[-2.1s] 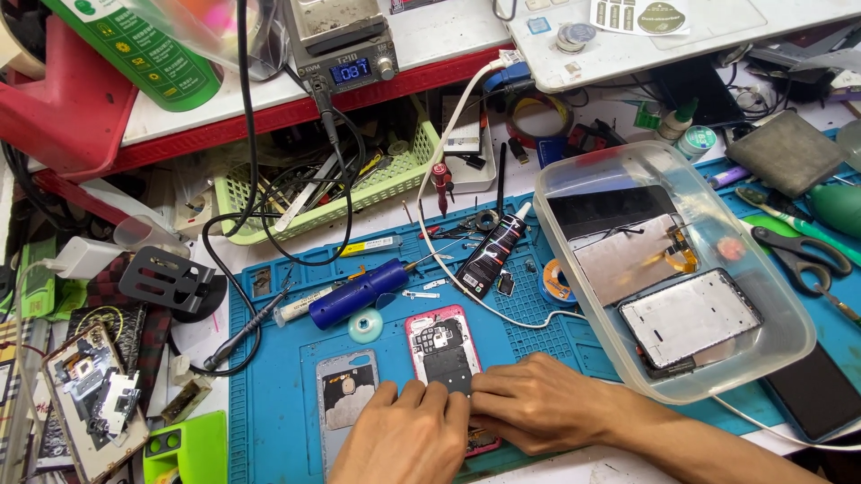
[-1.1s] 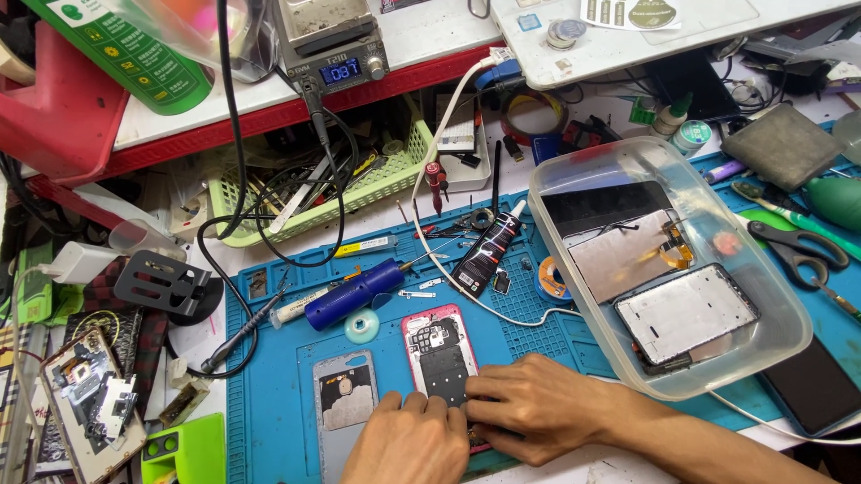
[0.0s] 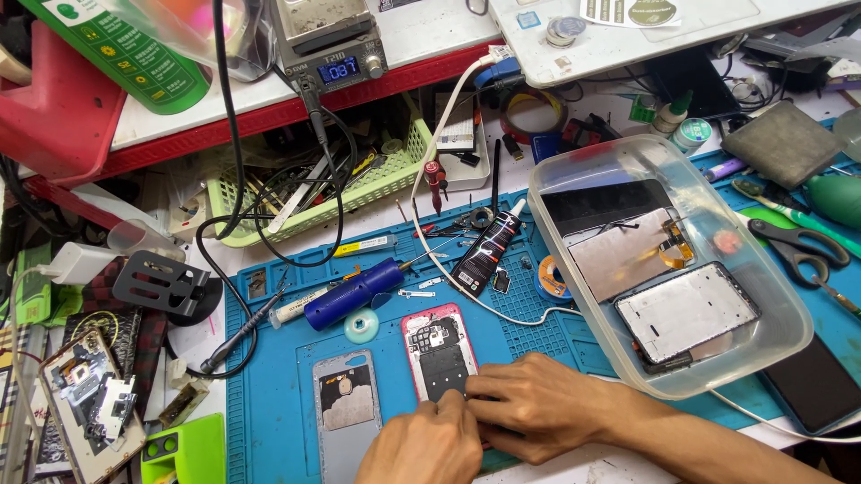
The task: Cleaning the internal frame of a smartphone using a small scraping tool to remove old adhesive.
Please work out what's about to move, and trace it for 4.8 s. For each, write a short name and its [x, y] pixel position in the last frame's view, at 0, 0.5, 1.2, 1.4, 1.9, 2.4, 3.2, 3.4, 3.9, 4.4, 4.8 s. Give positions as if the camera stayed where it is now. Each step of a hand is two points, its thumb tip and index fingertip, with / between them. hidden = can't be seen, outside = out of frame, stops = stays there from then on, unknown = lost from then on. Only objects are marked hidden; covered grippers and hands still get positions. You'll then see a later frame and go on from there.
left hand: [448, 436]/[448, 431] [459, 422]/[451, 420] [457, 429]/[453, 421] [473, 444]/[463, 430] [462, 425]/[448, 435] [456, 429]/[448, 436] [464, 433]/[453, 435] [491, 450]/[465, 440] [456, 423]/[449, 419] [465, 424]/[455, 428] [470, 422]/[458, 418]
right hand: [475, 425]/[487, 415] [477, 425]/[486, 417] [477, 424]/[488, 418] [479, 424]/[487, 415] [477, 423]/[492, 417] [477, 422]/[492, 416] [473, 430]/[487, 416] [473, 432]/[469, 413] [471, 430]/[485, 416] stops

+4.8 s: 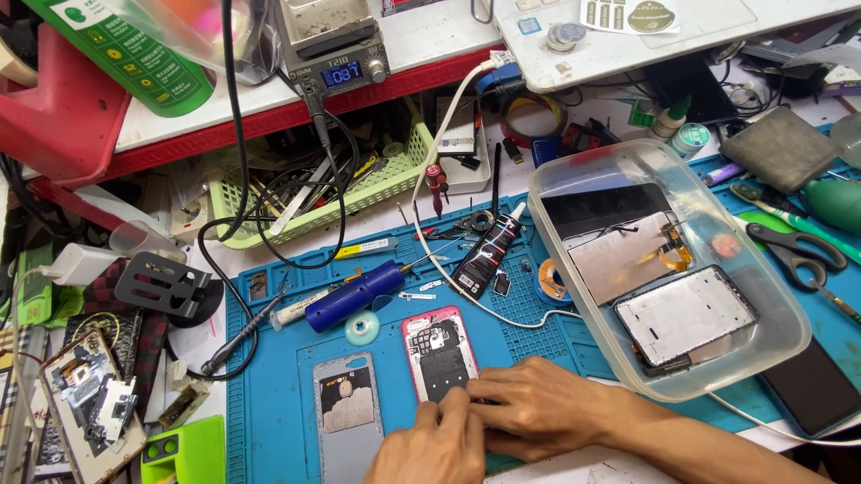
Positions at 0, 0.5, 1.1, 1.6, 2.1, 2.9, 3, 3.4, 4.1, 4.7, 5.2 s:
left hand: [471, 425]/[459, 421] [453, 434]/[437, 447] [473, 434]/[445, 429] [458, 427]/[454, 430] [481, 429]/[476, 420] [507, 427]/[496, 426] [508, 422]/[496, 424] [507, 418]/[494, 416] [530, 418]/[508, 440] [504, 422]/[497, 424] [516, 420]/[496, 413]
right hand: [474, 434]/[485, 417] [473, 433]/[485, 420] [472, 420]/[484, 412] [500, 393]/[470, 393] [487, 380]/[464, 375] [478, 394]/[465, 383] [480, 393]/[464, 382] [481, 382]/[464, 373] [484, 374]/[462, 366] [482, 376]/[464, 366] [478, 388]/[463, 367]

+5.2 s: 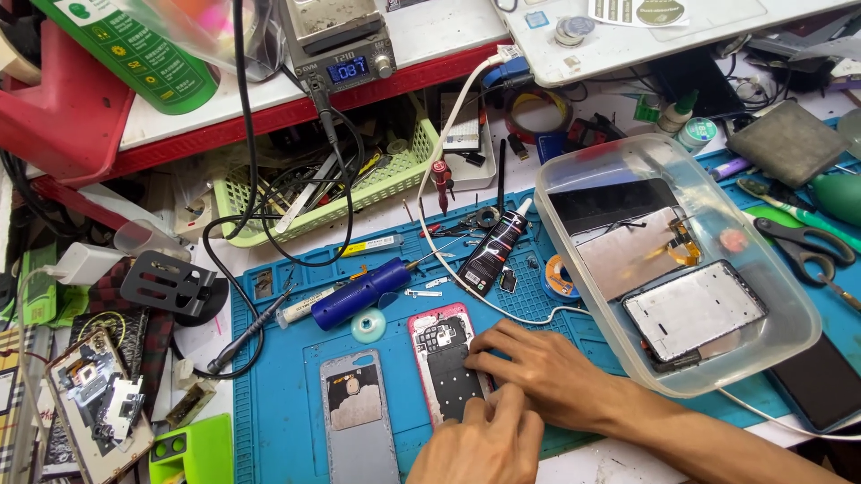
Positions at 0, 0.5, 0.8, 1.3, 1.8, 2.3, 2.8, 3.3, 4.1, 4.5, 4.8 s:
left hand: [523, 417]/[503, 410] [511, 429]/[502, 426] [501, 419]/[492, 426] [483, 420]/[478, 399] [485, 422]/[480, 413] [487, 420]/[481, 413] [519, 430]/[508, 431] [519, 421]/[513, 436] [507, 419]/[496, 410] [463, 411]/[462, 396] [481, 424]/[479, 412]
right hand: [485, 385]/[470, 364] [485, 374]/[471, 365] [495, 371]/[470, 364] [496, 367]/[472, 363] [490, 366]/[475, 363] [493, 366]/[473, 363] [487, 376]/[472, 365] [484, 380]/[471, 366] [486, 382]/[472, 367] [486, 369]/[475, 367] [482, 371]/[473, 366]

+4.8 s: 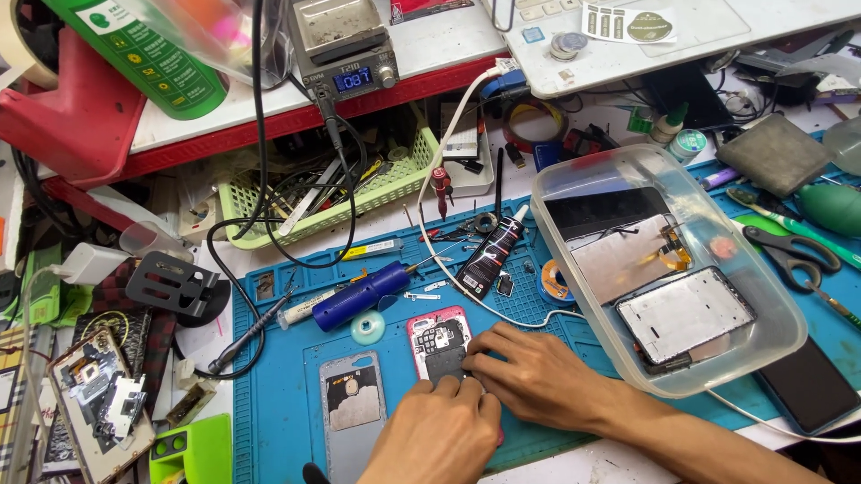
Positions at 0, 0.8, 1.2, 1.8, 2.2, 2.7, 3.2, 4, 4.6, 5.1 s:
silver metal scraping tool: hidden hidden hidden hidden hidden [477, 425] [465, 427] [467, 433] [460, 436] [458, 440]
left hand: [477, 424]/[475, 412] [501, 418]/[499, 412] [496, 417]/[491, 407] [501, 417]/[500, 406] [497, 422]/[496, 415] [438, 432]/[451, 420] [457, 440]/[440, 429] [463, 456]/[437, 439] [460, 459]/[435, 444] [457, 458]/[433, 451]
right hand: [479, 370]/[469, 365] [487, 380]/[470, 369] [482, 379]/[472, 367] [491, 383]/[472, 370] [488, 378]/[472, 367] [480, 371]/[476, 364] stops

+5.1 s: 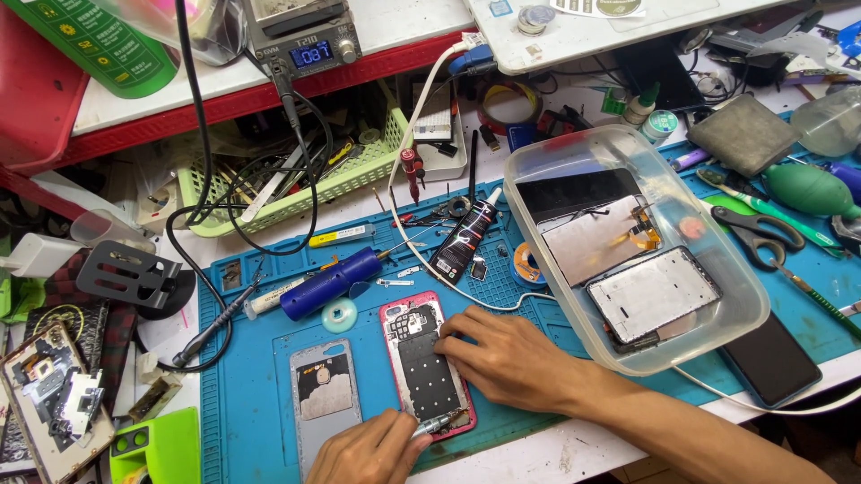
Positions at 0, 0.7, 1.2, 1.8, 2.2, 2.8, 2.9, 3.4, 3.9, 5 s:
left hand: [431, 445]/[407, 439] [434, 452]/[412, 438] [433, 443]/[415, 431] [432, 442]/[413, 438] [438, 447]/[416, 435] [440, 441]/[415, 440] [438, 441]/[413, 444] [435, 438]/[414, 434] outside/[424, 438] [427, 426]/[407, 431]

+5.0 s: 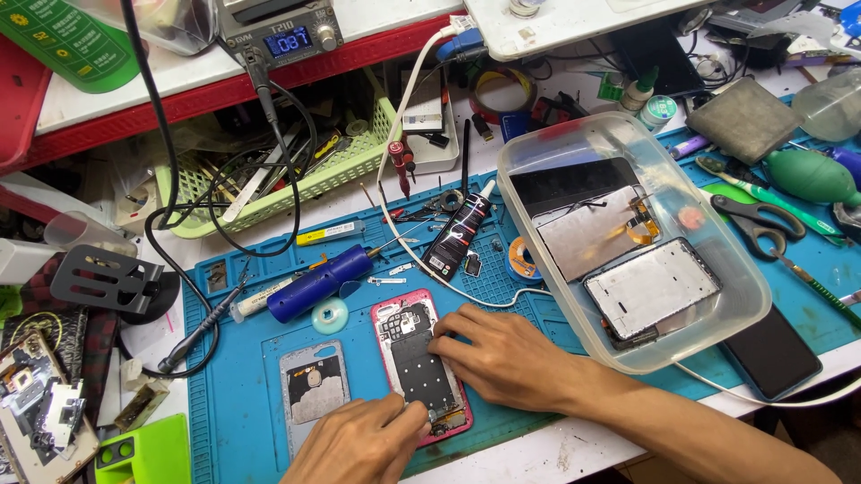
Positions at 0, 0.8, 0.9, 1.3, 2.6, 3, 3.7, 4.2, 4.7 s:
silver metal scraping tool: [436, 415] [436, 419] [434, 415] [435, 420] [424, 433] [432, 442] [441, 449] [443, 445] [444, 443]
left hand: [423, 428]/[402, 434] [426, 432]/[407, 434] [425, 427]/[403, 431] [428, 433]/[406, 435] [422, 446]/[408, 440] [435, 449]/[424, 441] [446, 456]/[427, 444] [445, 455]/[430, 440] [437, 454]/[432, 444]
right hand: [443, 355]/[436, 347] [443, 354]/[436, 346] [442, 354]/[435, 346] [443, 354]/[436, 346] [460, 395]/[424, 361] [459, 391]/[425, 359] [459, 393]/[424, 360] [458, 387]/[423, 359] [460, 383]/[423, 358]

